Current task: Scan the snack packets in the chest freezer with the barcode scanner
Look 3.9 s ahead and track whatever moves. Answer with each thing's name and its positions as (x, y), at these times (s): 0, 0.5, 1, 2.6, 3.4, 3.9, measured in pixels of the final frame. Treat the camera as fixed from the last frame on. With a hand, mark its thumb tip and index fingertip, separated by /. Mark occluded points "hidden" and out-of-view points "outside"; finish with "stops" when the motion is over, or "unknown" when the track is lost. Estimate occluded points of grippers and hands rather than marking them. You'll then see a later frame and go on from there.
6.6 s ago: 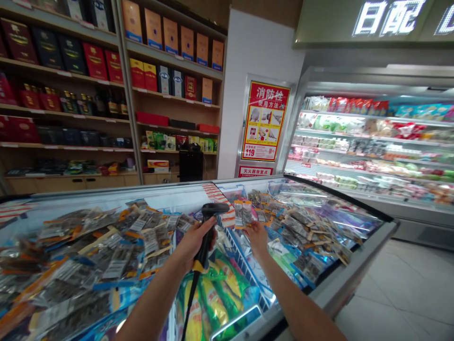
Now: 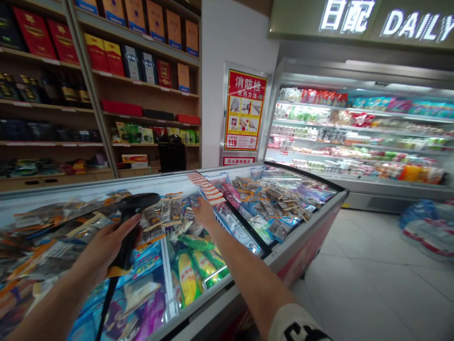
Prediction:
black and yellow barcode scanner: (131, 225) (187, 222) (195, 223) hidden (291, 211) (302, 218)
blue-edged snack packet: hidden (276, 229) (249, 202) hidden hidden hidden
left hand: (145, 215)/(142, 229) (197, 215)/(193, 229) (205, 215)/(203, 231) unknown
right hand: (194, 208)/(195, 200) (276, 222)/(284, 221) (256, 205)/(262, 206) (188, 223)/(190, 222) (288, 203)/(286, 208) (303, 209)/(297, 216)

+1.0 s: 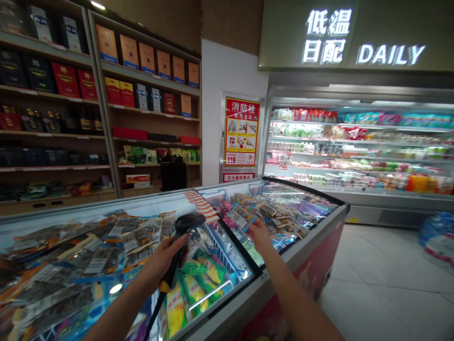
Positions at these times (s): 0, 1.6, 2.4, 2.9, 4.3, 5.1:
black and yellow barcode scanner: (180, 242) hidden (279, 228) (292, 235) (251, 235) (281, 243)
orange-edged snack packet: hidden hidden hidden (255, 215) (184, 221) hidden
right hand: (248, 222)/(254, 223) (178, 243)/(180, 242) (275, 220)/(275, 225) (292, 226)/(288, 233) (250, 221)/(247, 228) (278, 229)/(276, 236)

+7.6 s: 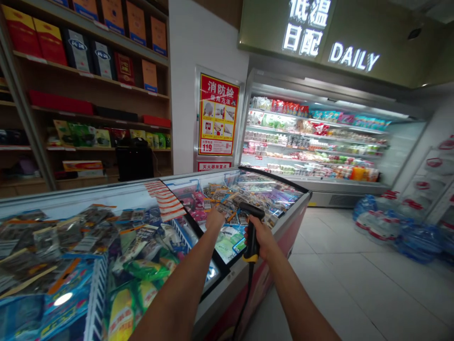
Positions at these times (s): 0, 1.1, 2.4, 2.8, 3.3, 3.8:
black and yellow barcode scanner: (252, 228) (213, 234) (245, 223) (231, 225) (218, 232) (244, 225)
orange-edged snack packet: hidden hidden hidden hidden (192, 203) (154, 210)
right hand: (249, 215)/(249, 222) (209, 217)/(208, 227) (242, 211)/(240, 219) (229, 210)/(226, 219) (215, 213)/(213, 223) (242, 210)/(239, 218)

